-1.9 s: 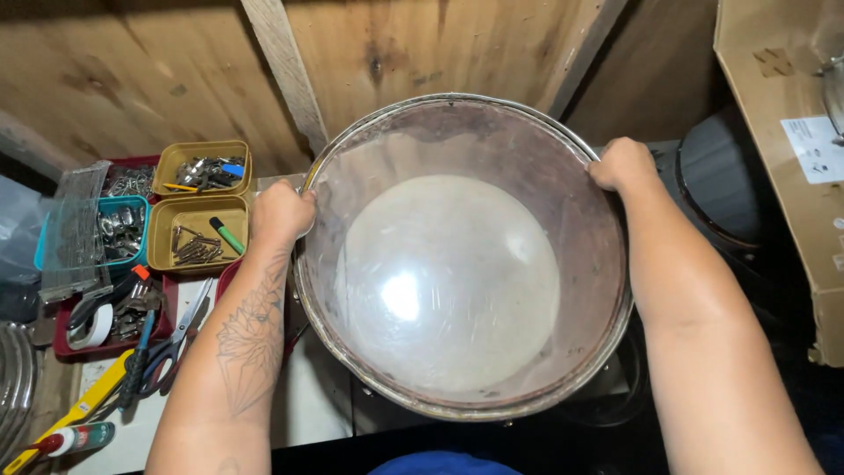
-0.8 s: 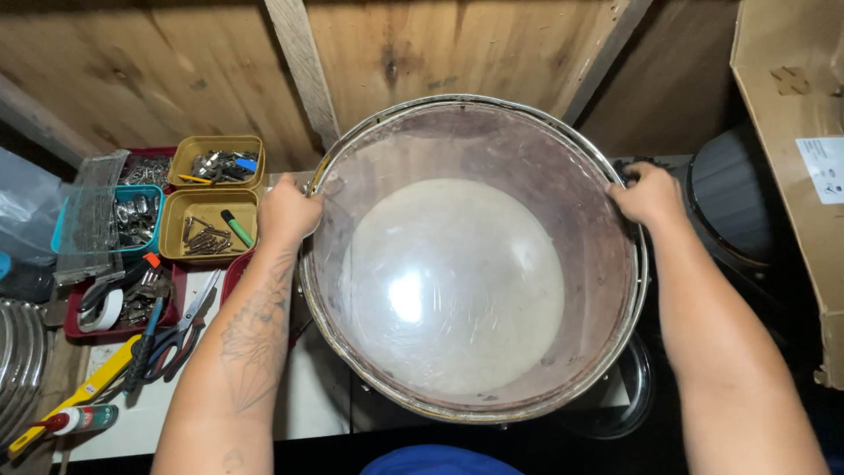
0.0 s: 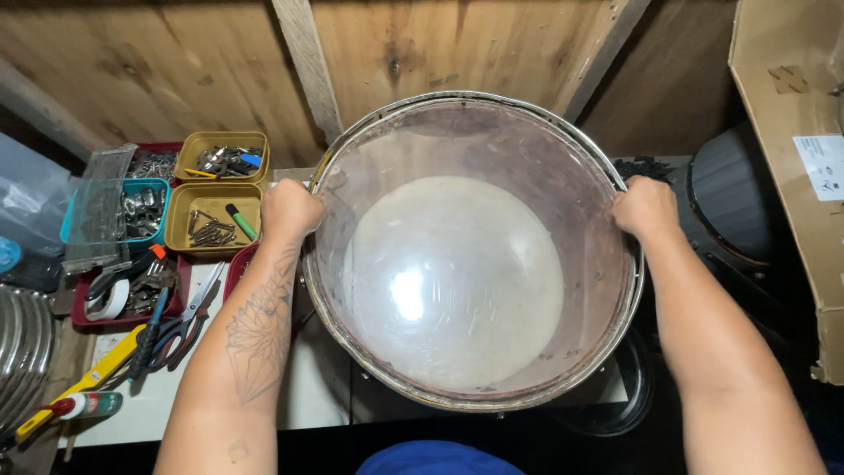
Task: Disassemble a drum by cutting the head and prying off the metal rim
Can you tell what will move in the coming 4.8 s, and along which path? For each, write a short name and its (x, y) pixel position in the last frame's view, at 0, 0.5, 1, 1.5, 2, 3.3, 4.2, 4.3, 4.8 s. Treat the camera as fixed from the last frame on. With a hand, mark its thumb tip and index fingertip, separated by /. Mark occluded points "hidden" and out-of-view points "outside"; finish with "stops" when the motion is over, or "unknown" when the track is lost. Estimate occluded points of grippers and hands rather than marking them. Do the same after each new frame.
left hand: (315, 194)/(305, 198) (318, 192)/(303, 197) (315, 195)/(302, 199) (314, 220)/(301, 223) (310, 227)/(304, 237) (313, 219)/(299, 229) (309, 203)/(299, 211) (307, 212)/(295, 216) (294, 233)/(283, 237)
right hand: (621, 192)/(627, 190) (619, 189)/(627, 190) (612, 190)/(629, 193) (613, 184)/(621, 188) (616, 177)/(628, 189) (613, 188)/(629, 209) (616, 207)/(625, 216) (619, 214)/(627, 223) (622, 225)/(629, 226)

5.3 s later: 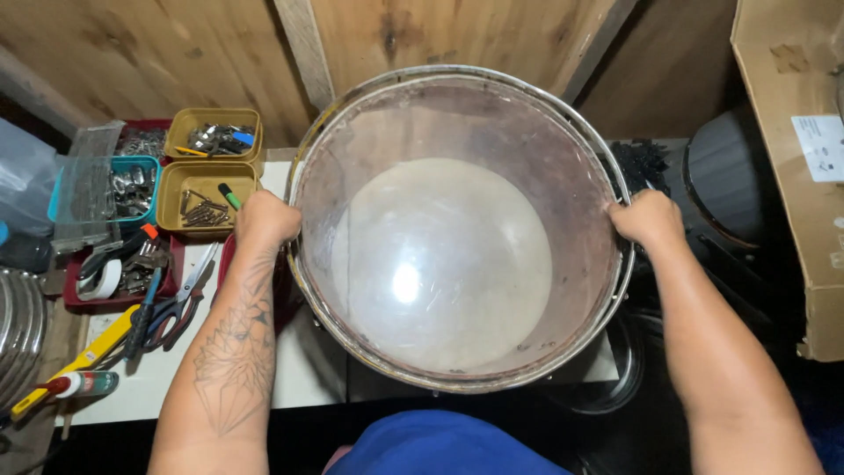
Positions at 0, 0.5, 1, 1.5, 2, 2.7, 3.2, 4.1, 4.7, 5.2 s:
left hand: (291, 213)/(278, 210) (297, 208)/(290, 216) (325, 293)/(296, 301) (332, 315)/(317, 338) (331, 316)/(317, 338) (330, 318)/(321, 336) (331, 317)/(321, 336) (328, 311)/(319, 332) (294, 218)/(287, 219) (286, 203)/(272, 202)
right hand: (612, 205)/(629, 207) (607, 158)/(618, 149) (513, 100)/(528, 95) (522, 99)/(537, 86) (525, 97)/(534, 87) (478, 96)/(503, 69) (484, 85)/(503, 64) (627, 283)/(617, 290) (625, 273)/(618, 284) (658, 271)/(639, 277)

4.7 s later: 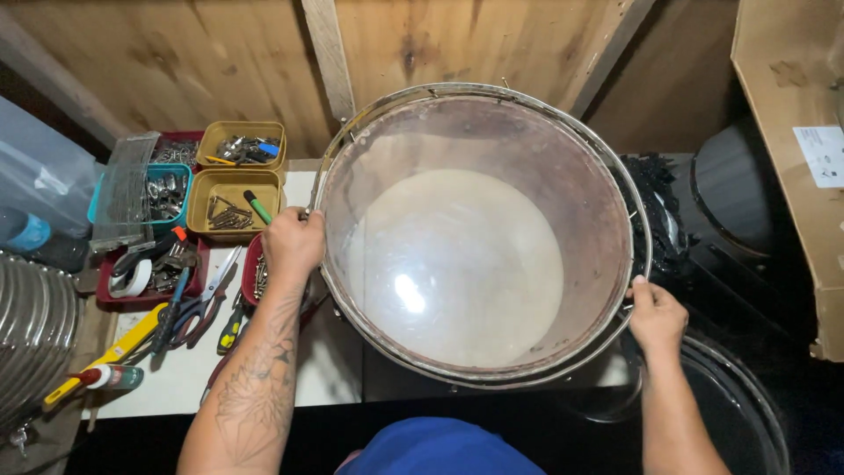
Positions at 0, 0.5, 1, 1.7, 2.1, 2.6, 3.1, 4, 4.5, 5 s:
left hand: (323, 218)/(315, 220) (318, 203)/(303, 202) (301, 232)/(283, 223) (293, 238)/(278, 232) (289, 233)/(273, 231) (298, 233)/(279, 228) (303, 236)/(287, 233) (324, 263)/(306, 262) (332, 282)/(312, 278) (336, 296)/(316, 293)
right hand: (638, 277)/(632, 288) (670, 272)/(652, 278) (663, 293)/(647, 299) (637, 297)/(626, 303) (648, 295)/(638, 302) (672, 270)/(657, 282) (670, 278)/(656, 289) (661, 244)/(652, 254) (646, 210)/(638, 218) (641, 199)/(635, 208)

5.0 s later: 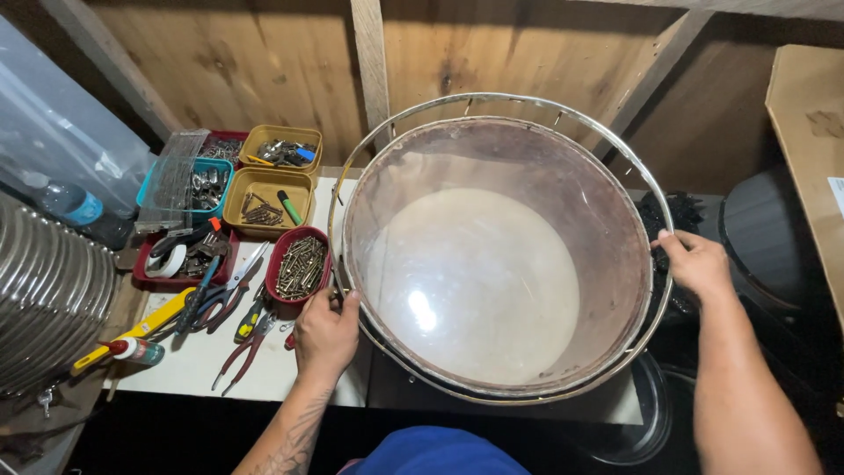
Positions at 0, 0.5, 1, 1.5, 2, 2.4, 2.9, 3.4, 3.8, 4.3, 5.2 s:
left hand: (353, 295)/(335, 291) (363, 310)/(340, 305) (370, 316)/(344, 310) (368, 312)/(342, 307) (364, 308)/(341, 303) (363, 300)/(344, 297) (363, 300)/(347, 301) (348, 296)/(345, 293) (311, 243)/(325, 259) (336, 194)/(331, 219) (339, 197)/(330, 221)
right hand: (662, 233)/(656, 241) (662, 220)/(653, 229) (658, 216)/(649, 225) (653, 221)/(655, 226) (653, 226)/(656, 229) (649, 233)/(655, 237) (649, 235)/(654, 238) (649, 245)/(657, 247) (665, 278)/(683, 271) (629, 324)/(633, 329) (643, 325)/(643, 325)

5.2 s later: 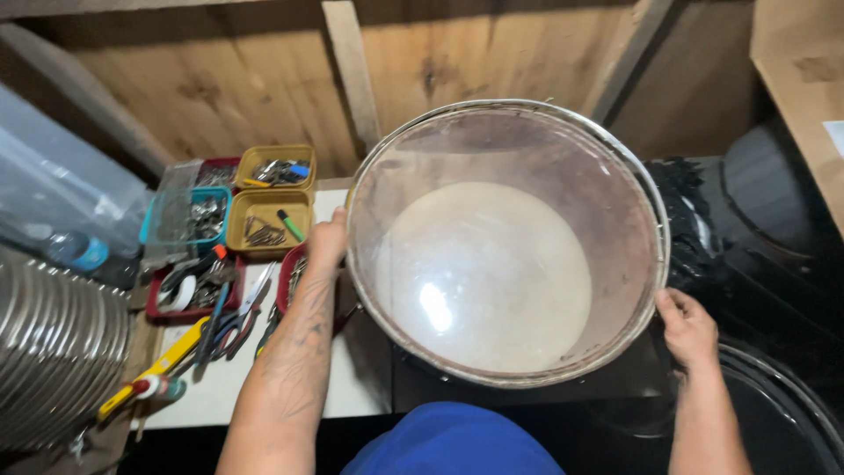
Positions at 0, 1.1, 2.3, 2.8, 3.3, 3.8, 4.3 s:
left hand: (341, 206)/(335, 232) (367, 240)/(337, 229) (348, 244)/(339, 242) (346, 249)/(342, 253) (345, 249)/(346, 256) (336, 157)/(341, 175) (361, 149)/(358, 173)
right hand: (660, 293)/(659, 293) (538, 106)/(551, 103) (549, 96)/(550, 103) (545, 93)/(572, 111) (558, 101)/(576, 112) (649, 129)/(659, 152) (689, 291)/(673, 306)

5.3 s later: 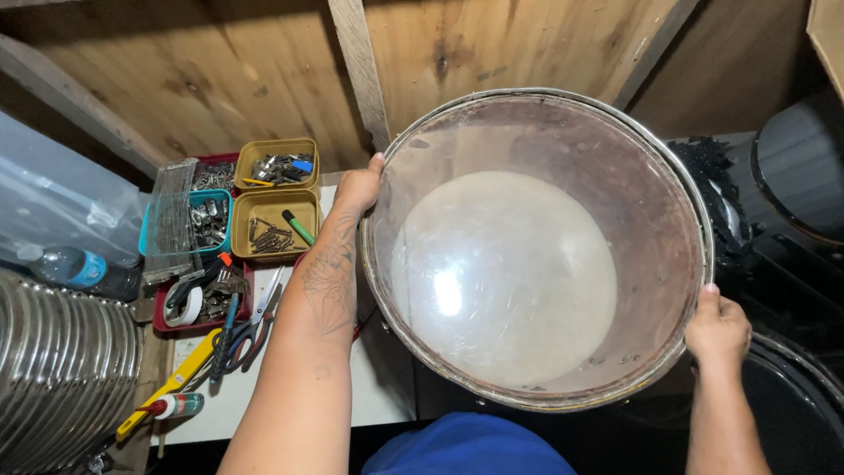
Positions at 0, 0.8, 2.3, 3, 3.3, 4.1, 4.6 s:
metal drum rim: (537, 249) (518, 251) (521, 243) (515, 242) (515, 243) (524, 247) (531, 251)
drum with clear head: (533, 252) (529, 251) (535, 242) (539, 243) (542, 247) (554, 255) (545, 262)
left hand: (379, 153)/(364, 182) (380, 154)/(357, 185) (407, 282)/(369, 271) (406, 293)/(374, 270) (407, 294)/(374, 272) (401, 299)/(366, 275) (373, 294)/(381, 299)
right hand: (712, 286)/(701, 306) (714, 256)/(722, 269) (742, 164)/(741, 192) (688, 298)/(727, 329) (689, 299)/(723, 330) (706, 284)/(710, 315) (703, 289)/(701, 319)

